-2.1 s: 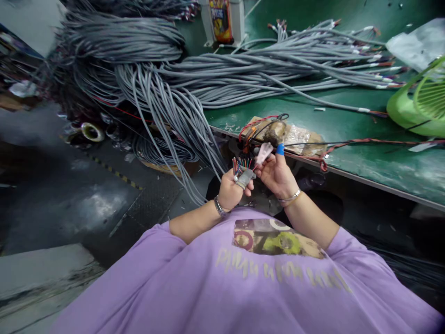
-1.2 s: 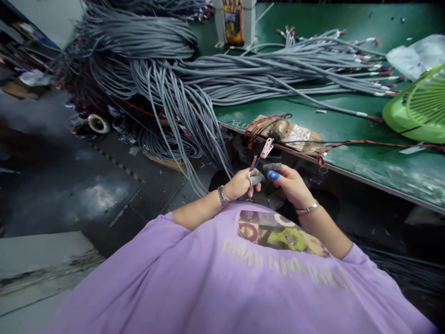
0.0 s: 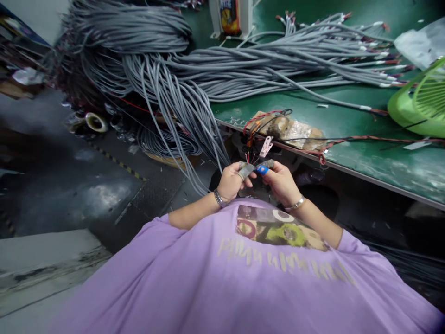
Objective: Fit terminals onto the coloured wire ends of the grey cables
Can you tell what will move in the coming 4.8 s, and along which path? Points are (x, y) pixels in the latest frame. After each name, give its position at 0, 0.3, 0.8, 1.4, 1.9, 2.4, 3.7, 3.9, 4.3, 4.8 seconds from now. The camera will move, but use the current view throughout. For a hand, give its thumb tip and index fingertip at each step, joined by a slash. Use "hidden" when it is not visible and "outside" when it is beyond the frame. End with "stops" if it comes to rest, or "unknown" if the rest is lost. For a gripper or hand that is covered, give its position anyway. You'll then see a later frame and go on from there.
grey cable with coloured wire ends: (250, 165) (251, 165) (253, 170) (252, 169) (249, 166) (257, 172) (259, 173) (259, 173) (258, 165) (259, 167)
left hand: (255, 166)/(251, 171) (258, 165)/(248, 171) (262, 173)/(252, 173) (259, 169)/(252, 177) (254, 165)/(249, 171) (257, 170)/(250, 175) (259, 170)/(256, 169) (261, 171)/(255, 173) (260, 163)/(253, 167) (260, 165)/(253, 169)
right hand: (257, 167)/(262, 170) (255, 167)/(258, 161) (253, 166)/(258, 167) (255, 164)/(259, 167) (254, 164)/(259, 167) (283, 147)/(270, 161) (284, 131)/(264, 150) (280, 132)/(263, 150) (280, 133)/(263, 148) (278, 129)/(263, 145)

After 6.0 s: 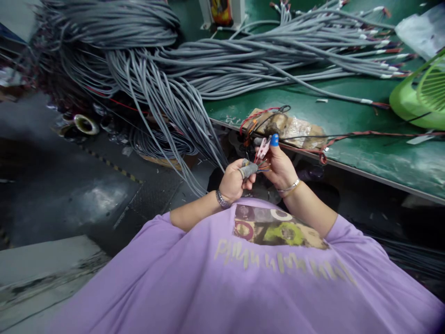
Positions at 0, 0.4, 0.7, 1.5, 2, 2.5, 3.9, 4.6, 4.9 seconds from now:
grey cable with coloured wire ends: (257, 166) (254, 169) (251, 163) (254, 165) (256, 175) (251, 171) (244, 166) (255, 167) (257, 168)
left hand: (259, 165)/(251, 170) (256, 167)/(248, 173) (253, 162)/(247, 170) (256, 163)/(249, 171) (265, 181)/(257, 182) (259, 169)/(251, 177) (248, 165)/(243, 173) (261, 167)/(252, 173) (261, 169)/(252, 174)
right hand: (276, 128)/(260, 142) (283, 131)/(261, 148) (268, 138)/(261, 148) (280, 132)/(260, 150) (256, 173)/(261, 173) (259, 172)/(260, 170) (274, 147)/(268, 162) (276, 129)/(260, 146) (275, 127)/(264, 144)

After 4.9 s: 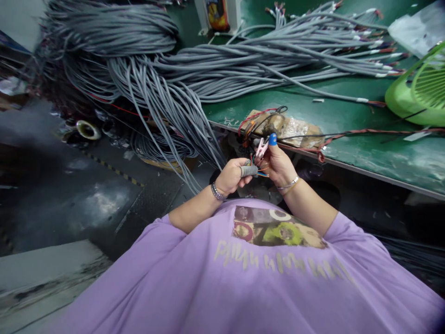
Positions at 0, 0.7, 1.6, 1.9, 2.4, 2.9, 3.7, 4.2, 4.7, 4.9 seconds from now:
grey cable with coloured wire ends: (256, 168) (251, 167) (251, 167) (250, 163) (251, 164) (247, 166) (251, 163) stops
left hand: (260, 169)/(251, 175) (256, 168)/(249, 174) (255, 168)/(248, 174) (255, 162)/(249, 170) (256, 162)/(250, 169) (253, 166)/(246, 173) (256, 162)/(250, 169) (252, 164)/(246, 170) (255, 160)/(248, 167) (256, 159)/(249, 167)

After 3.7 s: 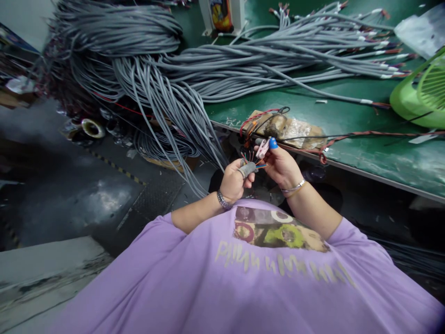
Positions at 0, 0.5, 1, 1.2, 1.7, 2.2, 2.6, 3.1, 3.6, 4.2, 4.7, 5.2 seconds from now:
grey cable with coloured wire ends: (252, 163) (249, 164) (252, 162) (252, 162) (248, 166) (251, 179) (247, 169) (245, 168) (243, 165) (249, 163) (254, 165) (251, 169)
left hand: (257, 162)/(250, 169) (253, 164)/(247, 170) (256, 161)/(249, 168) (257, 160)/(250, 167) (252, 166)/(246, 172) (265, 183)/(256, 186) (258, 166)/(254, 176) (252, 168)/(252, 174) (247, 165)/(245, 169) (255, 165)/(251, 172) (262, 167)/(257, 173) (259, 171)/(256, 178)
right hand: (271, 133)/(261, 144) (277, 130)/(262, 149) (275, 132)/(259, 149) (274, 132)/(259, 146) (277, 139)/(257, 156) (251, 173)/(252, 173) (255, 170)/(256, 168) (250, 165)/(254, 167) (250, 164)/(254, 165) (275, 133)/(261, 148) (273, 130)/(262, 146) (278, 131)/(260, 149)

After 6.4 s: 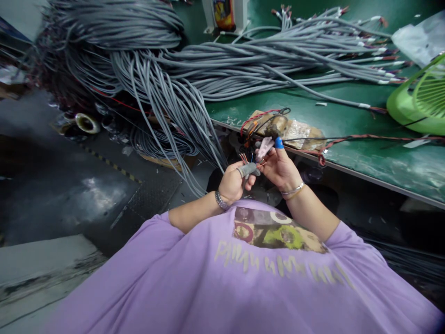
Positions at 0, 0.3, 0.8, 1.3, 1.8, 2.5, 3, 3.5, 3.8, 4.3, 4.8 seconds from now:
grey cable with coloured wire ends: (250, 164) (247, 164) (248, 162) (248, 163) (250, 160) (253, 161) (241, 161) (245, 164) (240, 179) (239, 183) (239, 183)
left hand: (257, 163)/(253, 171) (254, 163)/(252, 171) (255, 159)/(252, 167) (253, 161)/(250, 170) (252, 165)/(249, 167) (253, 167)/(249, 169) (247, 164)/(242, 171) (252, 170)/(248, 174) (256, 175)/(250, 164) (248, 113)/(249, 101) (267, 90)/(268, 75)
right hand: (279, 133)/(261, 146) (272, 132)/(261, 150) (273, 134)/(260, 148) (281, 133)/(262, 148) (271, 138)/(266, 150) (276, 131)/(262, 145) (277, 142)/(268, 155) (278, 150)/(273, 158) (303, 152)/(299, 153) (338, 114)/(334, 119) (335, 115)/(326, 120)

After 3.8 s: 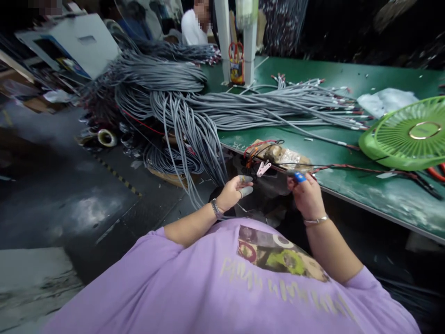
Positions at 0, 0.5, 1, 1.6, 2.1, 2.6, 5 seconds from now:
bunch of grey cables: hidden hidden (261, 122) (242, 126) (247, 126) (248, 122) (132, 98)
left hand: (255, 191)/(250, 181) (250, 141)/(252, 133) (266, 126)/(267, 116) (250, 132)/(248, 123) (253, 129)/(251, 124) (259, 124)/(251, 117) (111, 57)/(142, 93)
right hand: (294, 173)/(291, 175) (320, 147)/(318, 151) (317, 148)/(312, 151) (317, 149)/(313, 153) (320, 148)/(316, 152) (319, 147)/(314, 150) (309, 148)/(309, 154)

